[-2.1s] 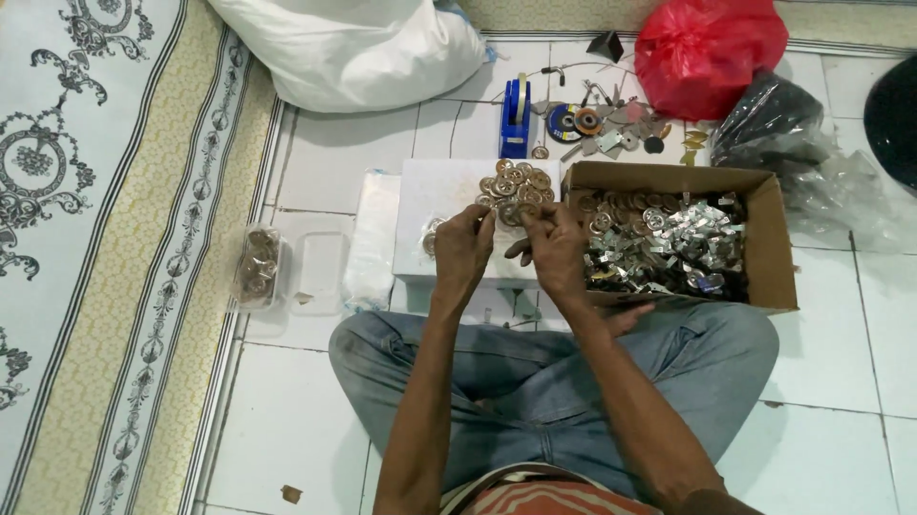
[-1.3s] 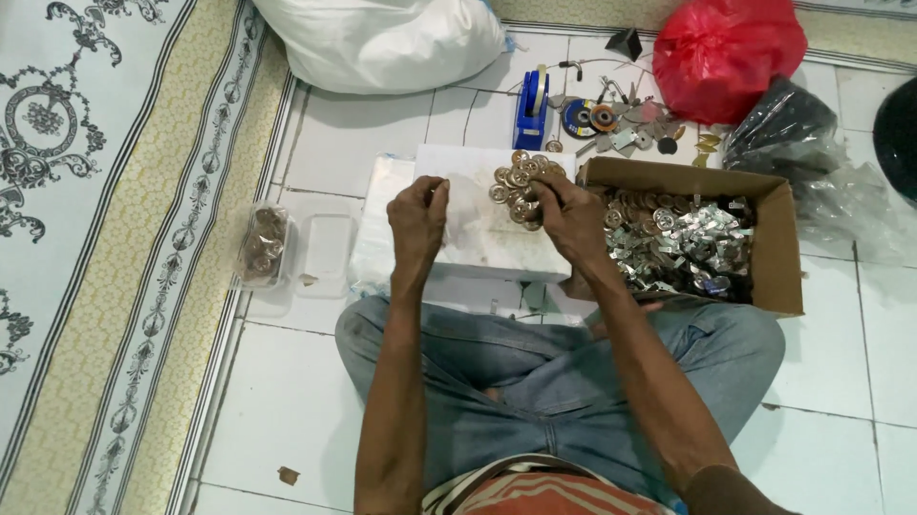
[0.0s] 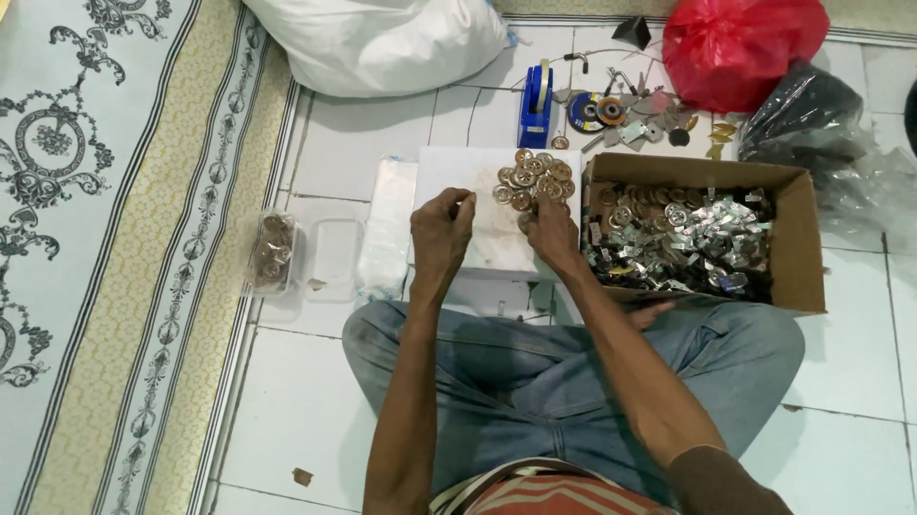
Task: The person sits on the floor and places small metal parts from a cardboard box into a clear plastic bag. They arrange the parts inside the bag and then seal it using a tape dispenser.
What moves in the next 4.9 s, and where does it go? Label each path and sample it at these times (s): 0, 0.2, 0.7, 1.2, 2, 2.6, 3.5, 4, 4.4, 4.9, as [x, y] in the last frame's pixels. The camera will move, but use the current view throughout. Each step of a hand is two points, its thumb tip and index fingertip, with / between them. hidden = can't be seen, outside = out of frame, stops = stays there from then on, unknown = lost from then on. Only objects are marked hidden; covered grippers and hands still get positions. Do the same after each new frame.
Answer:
small clear plastic bag: [480, 226] [490, 230] [493, 235] [488, 232] [491, 234] [486, 233] [496, 233] [471, 219] [496, 229] [498, 234]
left hand: [470, 198]/[476, 200] [494, 203]/[496, 204] [497, 204]/[499, 206] [483, 203]/[488, 206] [474, 206]/[480, 208] [468, 208]/[472, 212] [495, 203]/[498, 203] [452, 190]/[458, 192] [482, 203]/[487, 206] [485, 206]/[489, 208]
right hand: [532, 223]/[537, 202] [531, 229]/[537, 221] [526, 220]/[533, 220] [498, 215]/[490, 205] [519, 227]/[534, 205] [521, 218]/[529, 198] [522, 220]/[528, 214] [522, 192]/[516, 182] [562, 221]/[568, 206] [558, 220]/[562, 200]

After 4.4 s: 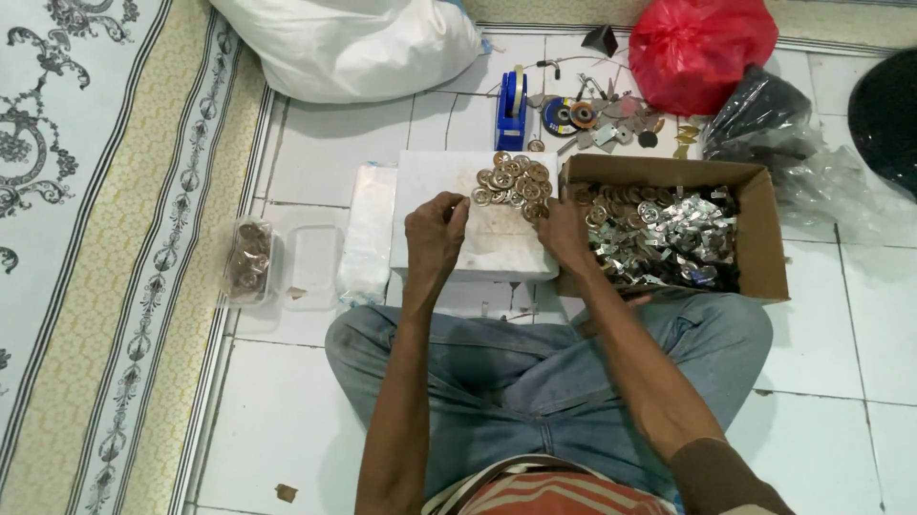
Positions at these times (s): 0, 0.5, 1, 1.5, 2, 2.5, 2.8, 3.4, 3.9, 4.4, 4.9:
round gold metal piece: [533, 212] [532, 215] [535, 211] [502, 218] hidden hidden hidden hidden hidden hidden hidden
round gold metal piece: hidden hidden hidden hidden hidden hidden hidden [530, 204] [539, 214] [501, 225] hidden
round gold metal piece: hidden hidden hidden hidden hidden hidden hidden [545, 195] [551, 199] [522, 213] [505, 216]
left hand: [465, 203]/[470, 206] [468, 207]/[472, 208] [472, 198]/[474, 201] [490, 208]/[492, 207] [456, 193]/[462, 196] [473, 206]/[475, 206] [478, 211]/[483, 212] [480, 207]/[484, 208] stops
right hand: [542, 221]/[548, 207] [538, 221]/[541, 201] [537, 212]/[546, 211] [501, 227]/[499, 216] [503, 212]/[497, 199] [534, 202]/[536, 194] [534, 205]/[529, 189] [540, 208]/[537, 200] [550, 202]/[554, 199] [517, 220]/[518, 218] [507, 220]/[505, 215]

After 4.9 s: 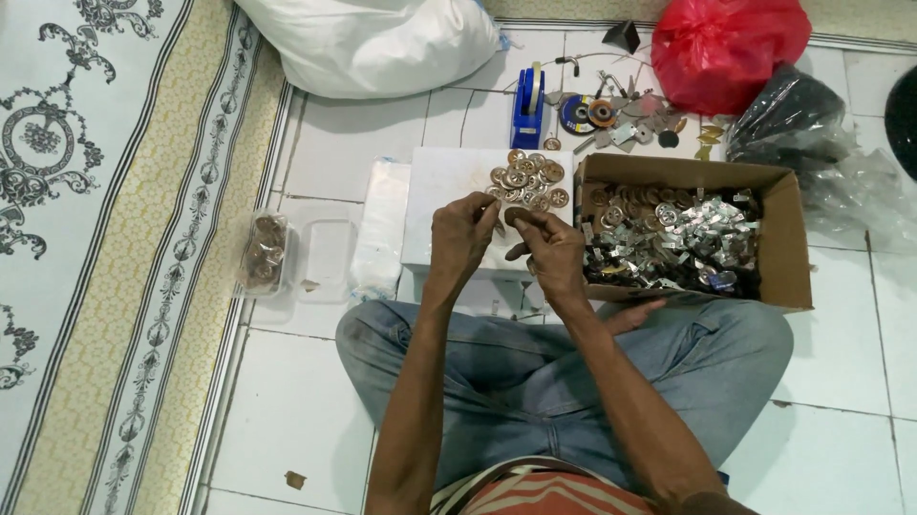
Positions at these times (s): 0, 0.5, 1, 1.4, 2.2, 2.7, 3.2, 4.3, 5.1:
small clear plastic bag: [496, 236] [493, 234] [453, 216] [494, 233] [500, 235] [495, 231] [503, 231] [490, 234] [493, 236]
round gold metal piece: [557, 197] [557, 197] [557, 197] [555, 200] [551, 211] [548, 216] [543, 221] [497, 213] hidden
left hand: [496, 206]/[498, 203] [487, 204]/[492, 205] [439, 184]/[444, 183] [484, 206]/[488, 205] [487, 210]/[489, 211] [481, 207]/[483, 209] [491, 203]/[493, 206] [485, 200]/[487, 203] [478, 214]/[481, 216]
right hand: [518, 222]/[517, 216] [535, 215]/[540, 207] [543, 210]/[537, 198] [542, 220]/[546, 202] [555, 221]/[565, 190] [550, 218]/[563, 201] [543, 224]/[543, 218] [503, 216]/[500, 208] [519, 207]/[533, 189]

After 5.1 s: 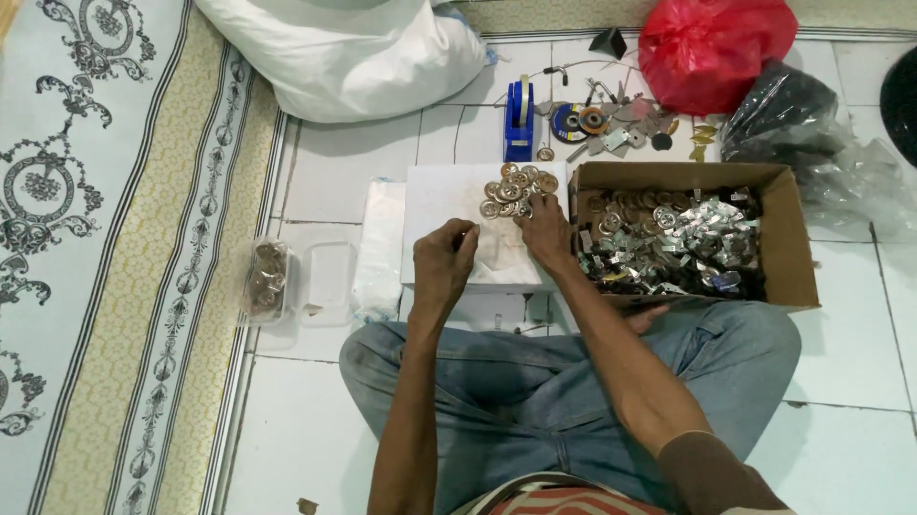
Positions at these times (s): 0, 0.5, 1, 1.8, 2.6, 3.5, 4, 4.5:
small clear plastic bag: [490, 252] [485, 249] [479, 248] [490, 253] [486, 261] [486, 256] [468, 241] [492, 244]
round gold metal piece: hidden hidden [524, 209] [539, 224] [497, 239] hidden hidden hidden
left hand: [474, 231]/[477, 232] [469, 226]/[473, 228] [468, 226]/[472, 230] [482, 227]/[484, 228] [482, 228]/[485, 229] [479, 223]/[483, 223] [451, 210]/[455, 213] [477, 220]/[481, 224]
right hand: [516, 218]/[529, 199] [525, 206]/[524, 188] [524, 217]/[522, 202] [542, 220]/[541, 217] [513, 232]/[513, 235] [493, 247]/[489, 223] [486, 231]/[479, 229] [537, 201]/[530, 196]

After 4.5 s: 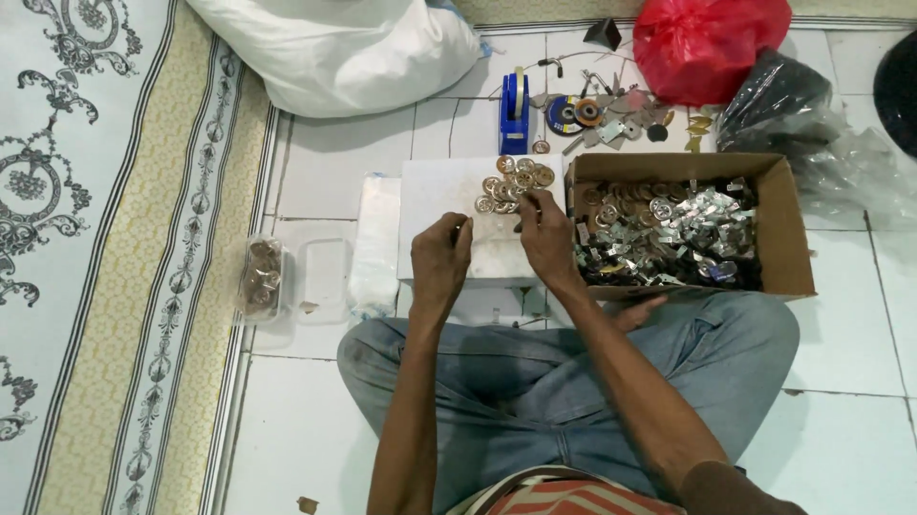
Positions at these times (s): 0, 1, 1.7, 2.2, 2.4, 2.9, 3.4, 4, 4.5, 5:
small clear plastic bag: [483, 246] [474, 258] [475, 258] [473, 259] [473, 258] [473, 266] [471, 263] [442, 249] [483, 255] [474, 251]
round gold metal piece: hidden [532, 205] [532, 219] [529, 218] [527, 215] [483, 245] [472, 237] hidden hidden hidden
left hand: [467, 223]/[471, 226] [463, 236]/[461, 240] [463, 235]/[464, 240] [462, 235]/[462, 240] [462, 233]/[465, 238] [470, 237]/[472, 236] [463, 236]/[468, 235] [423, 212]/[428, 216] [469, 237]/[473, 241] [458, 229]/[462, 234]
right hand: [527, 201]/[520, 196] [534, 202]/[537, 203] [543, 215]/[541, 215] [539, 226]/[539, 217] [540, 227]/[538, 214] [498, 253]/[482, 235] [480, 251]/[468, 217] [487, 236]/[478, 223] [501, 220]/[503, 193] [522, 223]/[529, 202]

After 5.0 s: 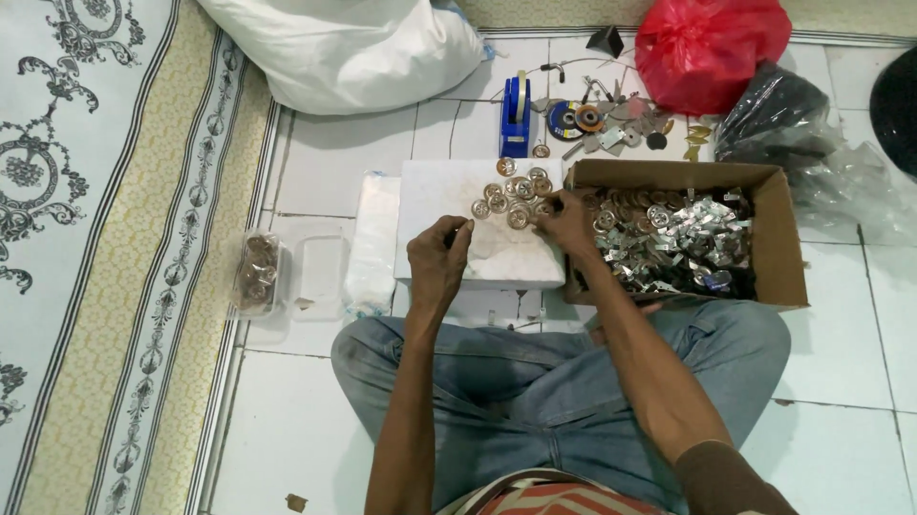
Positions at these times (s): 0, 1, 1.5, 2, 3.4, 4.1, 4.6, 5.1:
small clear plastic bag: [483, 249] [481, 248] [481, 248] [487, 253] [430, 241] [486, 248] stops
round gold metal piece: [543, 209] [530, 225] [544, 218] [520, 221] hidden hidden hidden hidden
left hand: [468, 225]/[472, 231] [469, 225]/[473, 228] [469, 226]/[473, 229] [479, 228]/[481, 228] [428, 193]/[431, 195] [476, 225]/[479, 230] [470, 227]/[473, 230] [465, 226]/[470, 230]
right hand: [529, 223]/[536, 202] [541, 221]/[538, 213] [533, 221]/[537, 218] [525, 222]/[531, 217] [543, 239]/[540, 234] [526, 225]/[531, 204] [532, 229]/[528, 209] [527, 226]/[522, 201]

